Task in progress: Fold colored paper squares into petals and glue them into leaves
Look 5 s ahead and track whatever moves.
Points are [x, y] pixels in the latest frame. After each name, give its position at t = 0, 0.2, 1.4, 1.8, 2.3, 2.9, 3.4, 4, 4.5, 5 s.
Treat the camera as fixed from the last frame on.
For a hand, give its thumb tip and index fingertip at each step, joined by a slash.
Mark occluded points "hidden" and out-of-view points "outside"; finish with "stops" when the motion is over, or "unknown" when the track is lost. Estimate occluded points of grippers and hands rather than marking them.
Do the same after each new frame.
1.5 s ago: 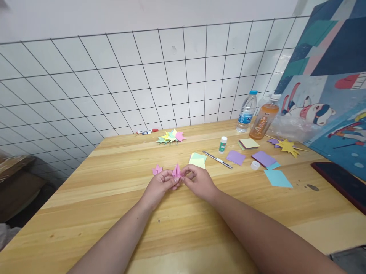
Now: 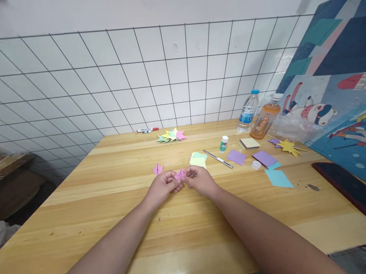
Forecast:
pink folded paper leaf: [180, 175] [181, 176] [183, 182] [184, 184] [185, 189] [180, 178] [179, 180] [180, 181] [178, 178] [178, 178]
left hand: [184, 181]/[181, 180] [184, 181]/[180, 180] [184, 180]/[181, 184] [184, 180]/[183, 181] [186, 185]/[186, 182] [180, 176]/[177, 175] [180, 176]/[179, 179] [181, 176]/[177, 178] [178, 172]/[179, 176] [179, 173]/[179, 175]
right hand: [181, 179]/[183, 176] [184, 177]/[184, 179] [186, 174]/[183, 178] [184, 176]/[180, 175] [184, 180]/[178, 181] [186, 177]/[179, 168] [181, 182]/[178, 174] [187, 176]/[183, 175] [191, 176]/[177, 170] [185, 175]/[178, 175]

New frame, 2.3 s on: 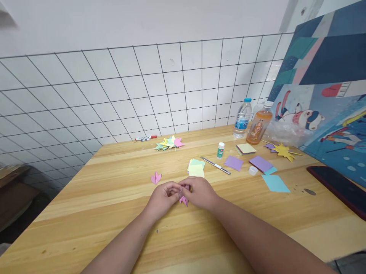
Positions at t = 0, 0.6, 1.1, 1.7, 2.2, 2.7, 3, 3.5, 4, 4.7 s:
pink folded paper leaf: [184, 198] [178, 187] stops
left hand: [184, 193]/[184, 191] [178, 184]/[175, 183] [178, 184]/[177, 187] [180, 184]/[175, 186] [176, 180]/[177, 184] [177, 182]/[177, 183] [178, 183]/[177, 183] [178, 183]/[177, 184] [175, 182]/[175, 180] [176, 183]/[177, 185]
right hand: [182, 189]/[177, 190] [184, 185]/[177, 176] [179, 191]/[176, 182] [185, 184]/[182, 183] [189, 184]/[175, 178] [183, 183]/[176, 183] [184, 184]/[178, 183] [184, 186]/[178, 175] [185, 184]/[178, 185] [184, 184]/[176, 182]

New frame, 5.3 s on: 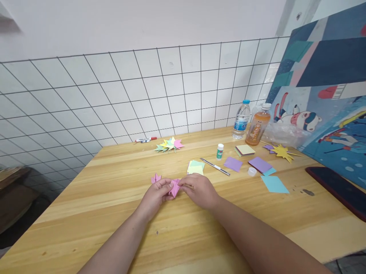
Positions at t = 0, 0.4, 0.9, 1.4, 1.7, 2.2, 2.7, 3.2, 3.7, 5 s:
right hand: [182, 186]/[177, 186] [183, 185]/[175, 183] [182, 186]/[176, 184] [181, 188]/[180, 188] [181, 189]/[183, 190] [181, 188]/[176, 181] [180, 190]/[177, 189] [182, 190]/[179, 189] [183, 187]/[179, 177] [182, 190]/[182, 191]

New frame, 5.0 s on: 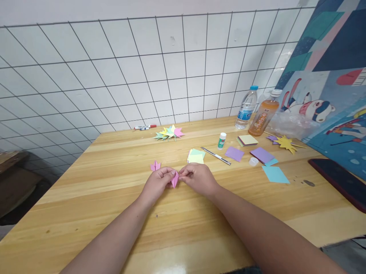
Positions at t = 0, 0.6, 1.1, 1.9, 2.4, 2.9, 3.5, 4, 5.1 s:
left hand: [178, 171]/[177, 176] [176, 172]/[176, 175] [176, 170]/[176, 174] [179, 173]/[180, 166] [180, 173]/[179, 163] [178, 173]/[177, 163] [179, 174]/[178, 164] [180, 176]/[179, 176] [180, 176]/[179, 175]

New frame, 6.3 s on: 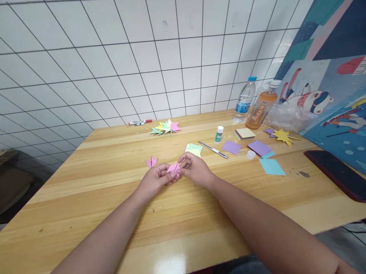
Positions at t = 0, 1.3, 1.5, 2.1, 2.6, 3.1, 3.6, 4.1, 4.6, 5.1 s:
pink folded paper leaf: [174, 169] [174, 177] [174, 176] [175, 173] [177, 174] [177, 172] [180, 170] [175, 172] stops
left hand: [178, 174]/[178, 173] [174, 172]/[174, 176] [174, 170]/[173, 172] [174, 170]/[177, 169] [180, 176]/[178, 180] [172, 167]/[177, 169] [179, 175]/[178, 170] [177, 172]/[173, 163] [177, 172]/[176, 176] [175, 171]/[174, 175]
right hand: [177, 172]/[179, 164] [175, 176]/[178, 180] [176, 174]/[178, 178] [176, 172]/[177, 174] [174, 170]/[176, 172] [179, 162]/[180, 166] [179, 159]/[181, 163] [176, 166]/[175, 166] [177, 165]/[176, 165] [175, 168]/[175, 169]

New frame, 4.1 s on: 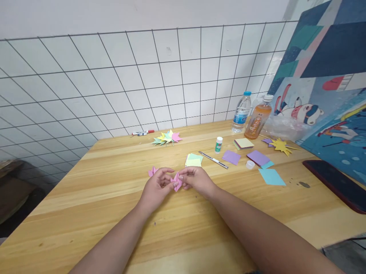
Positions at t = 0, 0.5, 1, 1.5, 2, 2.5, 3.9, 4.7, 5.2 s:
pink folded paper leaf: [177, 182] [178, 183] [176, 182] [178, 181] [185, 176] [184, 176] hidden hidden hidden
small pink folded paper petal: [152, 172] [152, 172] [152, 172] [152, 172] [153, 173] [163, 179] [176, 190] stops
green and white glue stick: [218, 145] [218, 145] [218, 145] [218, 145] [218, 145] [218, 144] [185, 180] [181, 180] [188, 174]
left hand: [178, 183]/[174, 173] [179, 183]/[178, 186] [177, 182]/[176, 186] [178, 182]/[175, 187] [152, 173]/[156, 172] [161, 182]/[167, 181] [173, 189]/[177, 187] stops
right hand: [178, 177]/[177, 176] [179, 175]/[178, 175] [177, 179]/[177, 179] [174, 183]/[178, 182] [188, 168]/[188, 161] [211, 149]/[223, 139] [178, 183]/[182, 183] [176, 183]/[180, 181] [181, 174]/[185, 176]

